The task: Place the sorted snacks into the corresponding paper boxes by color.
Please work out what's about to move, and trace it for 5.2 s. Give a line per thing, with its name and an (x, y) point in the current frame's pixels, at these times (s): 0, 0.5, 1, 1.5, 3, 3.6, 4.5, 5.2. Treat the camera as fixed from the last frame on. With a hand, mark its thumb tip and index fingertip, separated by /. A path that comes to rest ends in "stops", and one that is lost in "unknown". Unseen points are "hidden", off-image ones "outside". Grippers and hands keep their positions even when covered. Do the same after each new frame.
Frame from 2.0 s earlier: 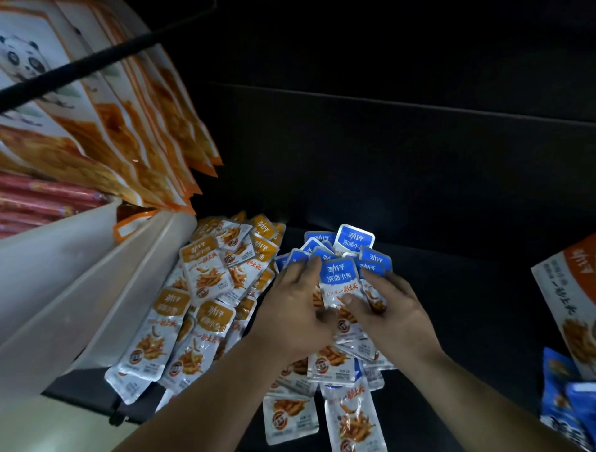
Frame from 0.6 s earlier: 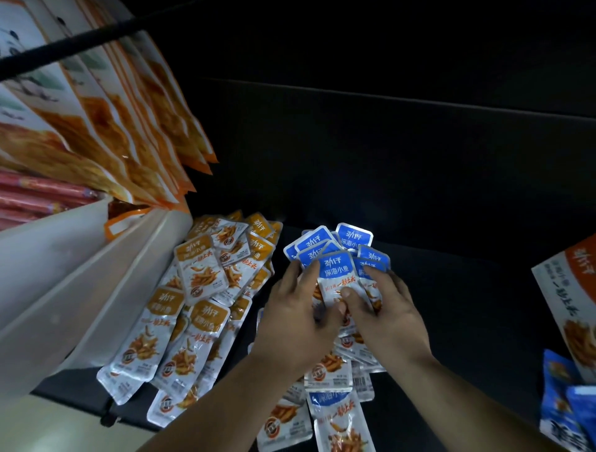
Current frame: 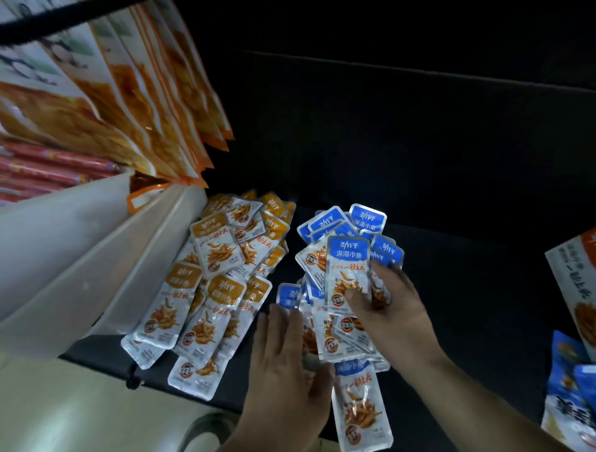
pile of blue-and-white fish snack packets: (343, 303) (346, 300) (337, 302) (336, 295) (338, 291) (333, 283) (322, 291) (322, 291)
left hand: (336, 365)/(296, 301) (325, 293)/(324, 252) (310, 378)/(292, 310) (350, 388)/(332, 310) (351, 335)/(354, 289) (450, 320)/(454, 272) (500, 342)/(490, 280) outside
right hand: (352, 293)/(366, 261) (349, 291)/(362, 260) (345, 294)/(360, 257) (350, 278)/(363, 246) (376, 296)/(383, 266) (477, 315)/(477, 300) outside/(590, 385) outside

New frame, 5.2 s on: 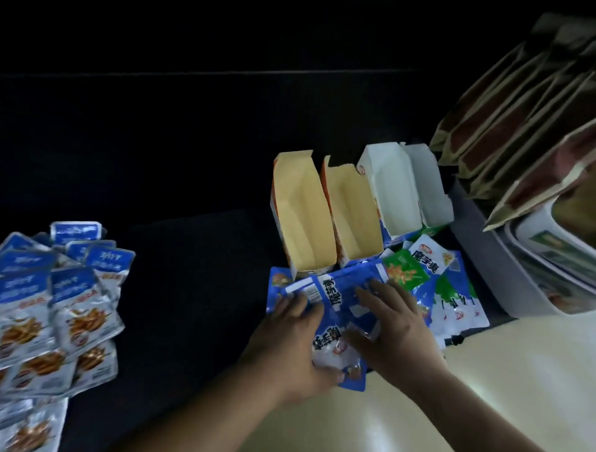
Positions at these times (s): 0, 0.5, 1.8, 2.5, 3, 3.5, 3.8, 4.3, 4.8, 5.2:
small stack of blue konjac snack packets: (335, 303) (326, 334) (266, 310) (240, 242) (240, 242) hidden hidden hidden hidden hidden
blue konjac snack packet: hidden hidden hidden (270, 319) (262, 324) (235, 256) (242, 243) (257, 242) stops
pair of blue konjac snack packets: hidden hidden hidden hidden hidden hidden hidden (320, 310) (323, 312) (278, 325)
left hand: (346, 367)/(326, 292) (299, 376)/(309, 324) (256, 316)/(256, 300) (257, 300)/(240, 291) (260, 339)/(251, 324) (229, 284)/(223, 261) (227, 260)/(228, 243) (254, 270)/(244, 244) (316, 328)/(290, 308) (274, 328)/(272, 330)
right hand: (346, 334)/(356, 288) (357, 330)/(363, 295) (284, 302)/(266, 316) (299, 333)/(299, 309) (281, 335)/(261, 296) (232, 246)/(241, 245) (269, 277)/(261, 273) (334, 309)/(331, 297) (331, 345)/(342, 304) (343, 293)/(340, 292)

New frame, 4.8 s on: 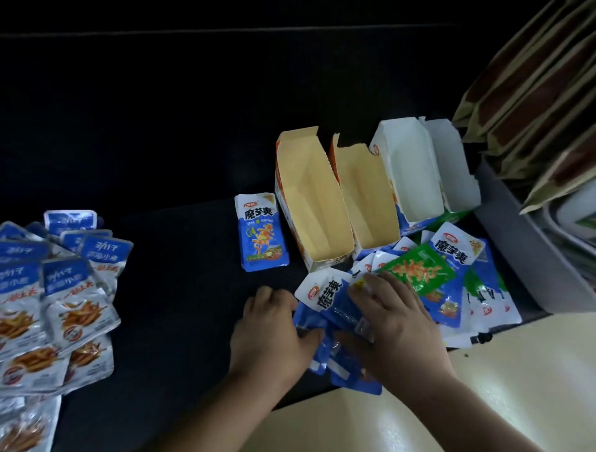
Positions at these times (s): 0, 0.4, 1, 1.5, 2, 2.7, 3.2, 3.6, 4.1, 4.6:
pair of blue konjac snack packets: (333, 308) (283, 321) (286, 290) (271, 292) (252, 240) (265, 255) stops
few blue konjac snack packets: hidden hidden hidden hidden hidden (358, 336) (352, 330) (305, 318) (290, 307) (274, 301)
left hand: (325, 325)/(297, 302) (278, 325)/(276, 327) (311, 347)/(304, 294) (262, 306)/(260, 289) (250, 252)/(239, 241) (396, 390)/(353, 329) (323, 356)/(346, 313) (288, 329)/(299, 298) (250, 310)/(257, 289) (253, 311)/(273, 295)
right hand: (343, 343)/(355, 299) (356, 287)/(352, 285) (296, 285)/(294, 286) (274, 267)/(288, 298) (327, 282)/(319, 289) (386, 329)/(382, 297) (399, 318)/(396, 292) (306, 303)/(311, 290) (291, 286)/(301, 284) (278, 302)/(287, 305)

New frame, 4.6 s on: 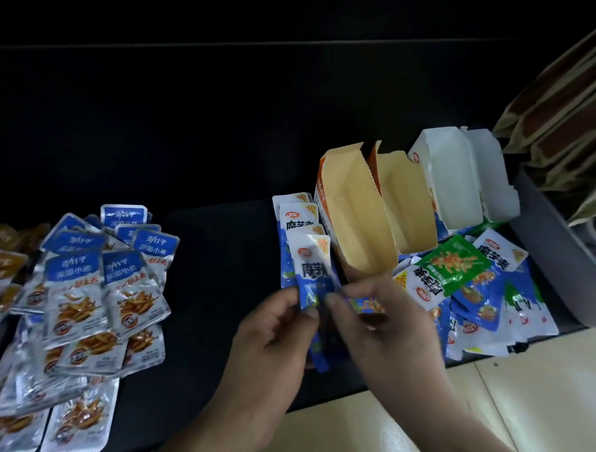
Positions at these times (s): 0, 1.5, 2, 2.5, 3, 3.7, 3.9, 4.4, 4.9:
few blue konjac snack packets: (317, 300) (315, 245) (314, 240) stops
green konjac snack packet: (442, 271) (442, 271) (442, 271) (438, 280) (427, 308) (231, 280) (236, 273) (230, 251) (232, 244)
left hand: (308, 307)/(330, 294) (306, 264)/(306, 236) (446, 338)/(448, 280) (437, 327)/(430, 303) (443, 343)/(426, 339) (235, 274)/(231, 270) (234, 293)/(219, 259) (245, 291)/(245, 261) (321, 299)/(331, 280)
right hand: (333, 301)/(343, 304) (444, 300)/(447, 290) (460, 327)/(463, 295) (480, 302)/(483, 299) (453, 296)/(428, 327) (318, 284)/(308, 282) (298, 295)/(295, 276) (267, 291)/(270, 251) (343, 301)/(339, 283)

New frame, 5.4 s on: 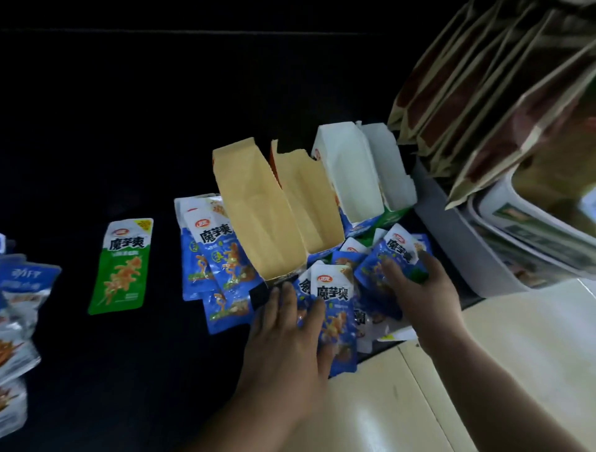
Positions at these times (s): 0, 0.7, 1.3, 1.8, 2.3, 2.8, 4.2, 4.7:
bunch of blue konjac snack packets: (386, 270) (417, 279) (372, 321) (328, 334) (327, 345) (326, 342) (274, 321) (232, 298)
left hand: (327, 352)/(311, 324) (334, 340)/(322, 292) (317, 332)/(306, 294) (265, 328)/(262, 297) (287, 361)/(287, 365) (288, 347)/(285, 340) (235, 318)/(232, 302) (220, 307)/(228, 287)
right hand: (385, 258)/(415, 250) (405, 274)/(446, 233) (377, 337)/(400, 285) (337, 348)/(345, 310) (337, 345)/(343, 304) (336, 343)/(340, 329) (305, 339)/(306, 336) (233, 321)/(247, 262)

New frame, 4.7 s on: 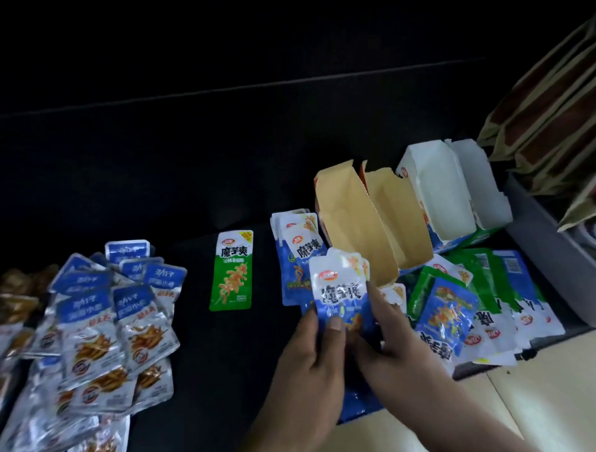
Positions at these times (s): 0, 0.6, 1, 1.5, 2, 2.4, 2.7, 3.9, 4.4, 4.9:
bunch of blue konjac snack packets: (342, 308) (302, 259) (308, 289) (309, 305) (316, 316) (325, 324) (332, 315) stops
blue konjac snack packet: (381, 322) (381, 322) (381, 322) (381, 322) (381, 322) (381, 322) (381, 322) (428, 351) (390, 317) (304, 330)
blue konjac snack packet: (444, 322) (444, 322) (444, 322) (444, 322) (444, 322) (444, 322) (444, 322) (469, 348) (451, 342) (357, 331)
left hand: (338, 315)/(343, 298) (301, 255)/(294, 255) (306, 295)/(290, 295) (304, 310)/(298, 298) (298, 317)/(298, 290) (304, 315)/(290, 282) (356, 337)/(353, 317) (428, 368)/(402, 292) (367, 309)/(381, 307) (289, 343)/(304, 327)
right hand: (345, 328)/(353, 276) (351, 304)/(347, 292) (361, 316)/(355, 304) (330, 330)/(323, 285) (330, 328)/(327, 289) (339, 331)/(333, 296) (398, 338)/(394, 324) (461, 356)/(483, 324) (455, 333)/(453, 324) (354, 332)/(360, 326)

